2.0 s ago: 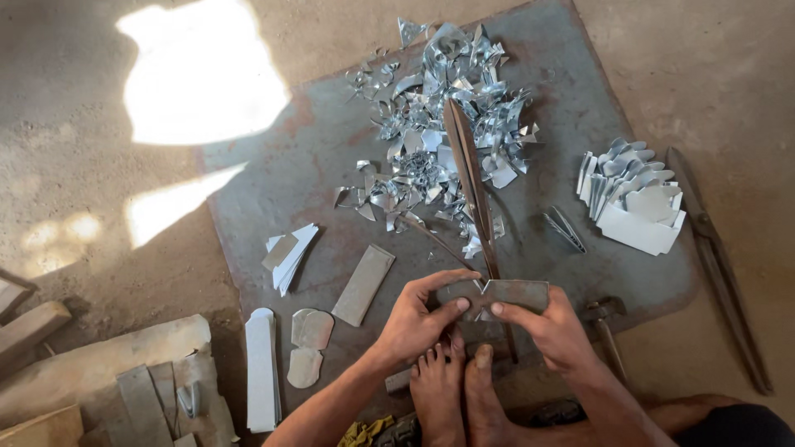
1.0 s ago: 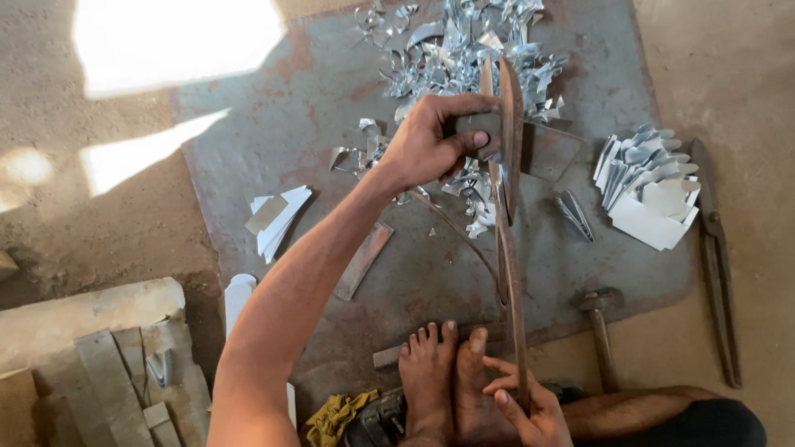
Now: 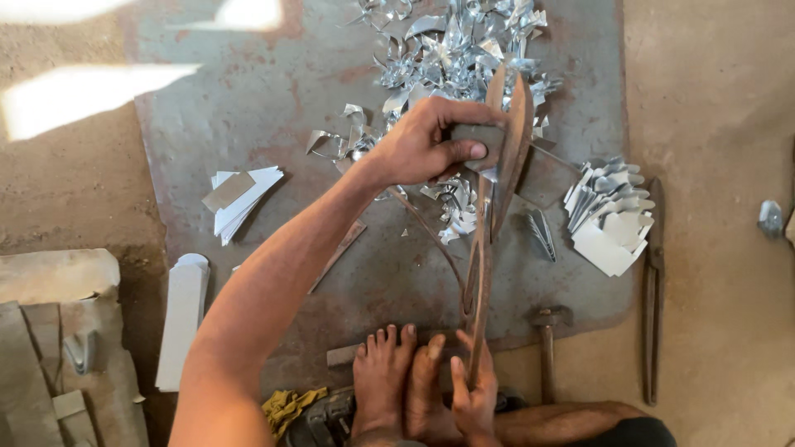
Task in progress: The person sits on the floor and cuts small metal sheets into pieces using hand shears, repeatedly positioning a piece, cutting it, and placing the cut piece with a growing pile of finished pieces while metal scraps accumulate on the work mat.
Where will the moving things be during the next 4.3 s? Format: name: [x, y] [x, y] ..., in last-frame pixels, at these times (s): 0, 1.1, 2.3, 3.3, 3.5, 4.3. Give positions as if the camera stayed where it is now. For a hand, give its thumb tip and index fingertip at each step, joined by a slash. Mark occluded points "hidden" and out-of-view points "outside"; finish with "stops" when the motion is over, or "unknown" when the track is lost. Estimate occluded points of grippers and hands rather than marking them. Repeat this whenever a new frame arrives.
notched shiny metal sheets: [503, 159] [433, 82] [381, 300] [373, 304] stops
left hand: [480, 151]/[504, 125] [400, 121]/[394, 82] [380, 346]/[361, 308] [341, 334]/[356, 304] [342, 332]/[357, 302] [349, 333]/[365, 305]
right hand: [455, 356]/[459, 332] [457, 362]/[492, 333] [361, 300]/[363, 289] [362, 317]/[366, 310] [366, 313]/[361, 316] [373, 312]/[363, 322]

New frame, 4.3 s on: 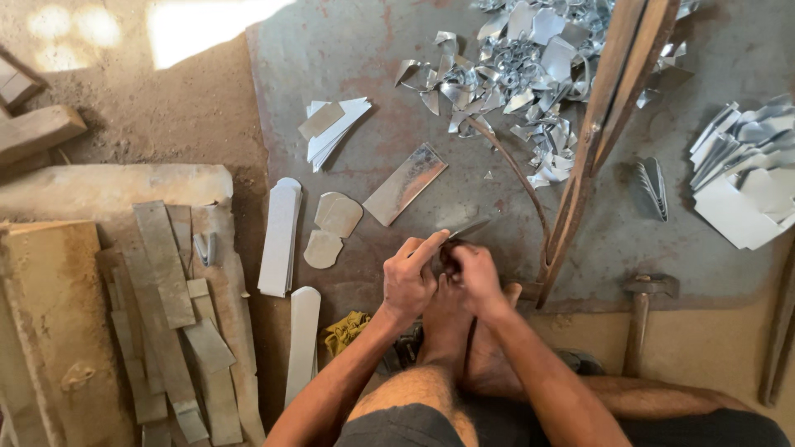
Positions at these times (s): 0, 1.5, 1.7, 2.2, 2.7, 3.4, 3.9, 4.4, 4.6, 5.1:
notched shiny metal sheets: [455, 236] [295, 177] [343, 167] [435, 203] [465, 236] [462, 233] [464, 240] [497, 131] [519, 93] [543, 113]
left hand: [426, 255]/[445, 228] [277, 169]/[276, 157] [325, 188]/[321, 162] [409, 225]/[405, 198] [423, 235]/[439, 200] [456, 264]/[446, 189] [459, 257]/[444, 201] [501, 141]/[483, 69] [520, 102]/[515, 24] [542, 124]/[545, 50]
right hand: [450, 243]/[440, 252] [441, 230]/[425, 140] [431, 244]/[423, 158] [454, 218]/[472, 183] [460, 237]/[457, 220] [451, 245]/[450, 233] [469, 236]/[483, 186] [541, 260]/[602, 230] [513, 337]/[539, 309] [527, 350]/[509, 352]

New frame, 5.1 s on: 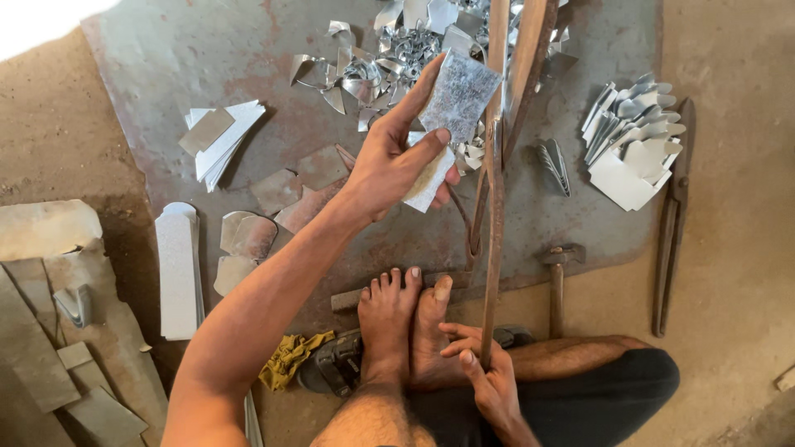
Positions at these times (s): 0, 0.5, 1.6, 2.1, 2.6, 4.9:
notched shiny metal sheets: [447, 122] [457, 124] [453, 106] [455, 90] [452, 100] hidden
left hand: [447, 134]/[440, 55] [454, 136]/[451, 57] [442, 118]/[465, 34] [456, 157]/[414, 55] [420, 104]/[421, 104] unknown
right hand: [462, 352]/[446, 354] [468, 350]/[444, 346] [459, 327]/[454, 297] [459, 311]/[459, 280] [459, 336]/[461, 301] [456, 296]/[488, 257]

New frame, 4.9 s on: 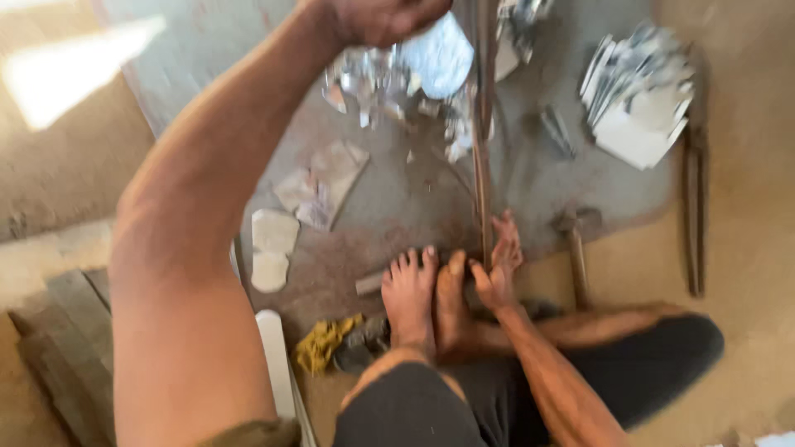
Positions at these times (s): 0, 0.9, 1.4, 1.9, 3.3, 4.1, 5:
notched shiny metal sheets: hidden [420, 165] [417, 140] [419, 87] [428, 81] [418, 74] [437, 71]
right hand: [473, 263]/[499, 221] [438, 225]/[428, 225] [432, 209]/[429, 204] [470, 302]/[469, 299] [476, 278]/[471, 252] [476, 278]/[470, 255] [476, 286]/[468, 263]

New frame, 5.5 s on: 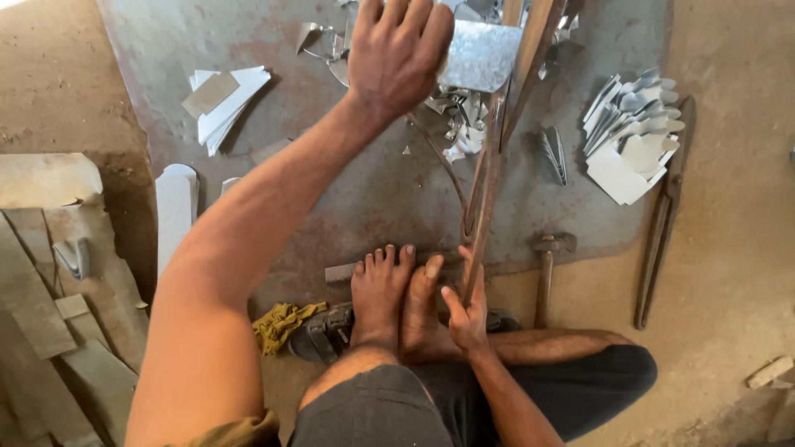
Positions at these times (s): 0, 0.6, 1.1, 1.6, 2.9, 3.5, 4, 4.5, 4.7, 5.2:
notched shiny metal sheets: [466, 53] [466, 52] [463, 59] [480, 51] [223, 238] stops
stack of notched grey metal sheets: [276, 151] [276, 151] [276, 151] [276, 151] [276, 151] [317, 158] [306, 159] [306, 160] stops
left hand: [432, 30]/[429, 31] [429, 21]/[432, 21] [453, 16]/[446, 18] outside [280, 206]/[231, 168] [323, 162]/[305, 132] [321, 173]/[293, 151] [315, 172]/[295, 134] [328, 180]/[297, 145] [330, 179]/[310, 142]
right hand: [446, 289]/[462, 250] [445, 297]/[467, 257] [440, 305]/[459, 264] [447, 262]/[494, 230] [452, 269]/[469, 251] stops

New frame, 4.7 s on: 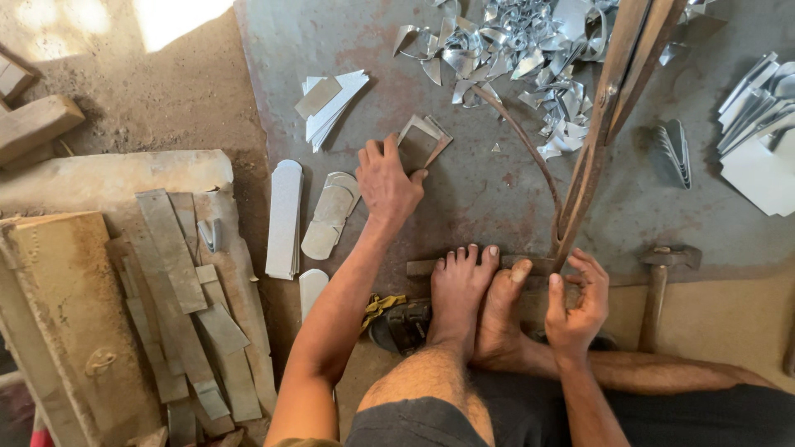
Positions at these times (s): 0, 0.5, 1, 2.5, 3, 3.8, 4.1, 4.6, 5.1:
stack of notched grey metal sheets: [411, 149] [419, 149] [476, 252] [340, 180] [480, 232] [511, 251] [519, 261] [523, 229] [573, 232]
left hand: [421, 174]/[395, 140] [423, 173]/[407, 136] [482, 292]/[496, 211] [362, 213]/[334, 153] [484, 259]/[505, 186] [522, 276]/[536, 190] [504, 307]/[521, 210] [490, 266]/[513, 188] [544, 309]/[573, 179]
right hand: [556, 274]/[573, 258] [553, 275]/[570, 259] [467, 256]/[484, 181] [429, 181]/[449, 156] [464, 311]/[498, 184] [480, 312]/[520, 235] [488, 321]/[532, 245] [518, 291]/[601, 200] [555, 242]/[558, 228]

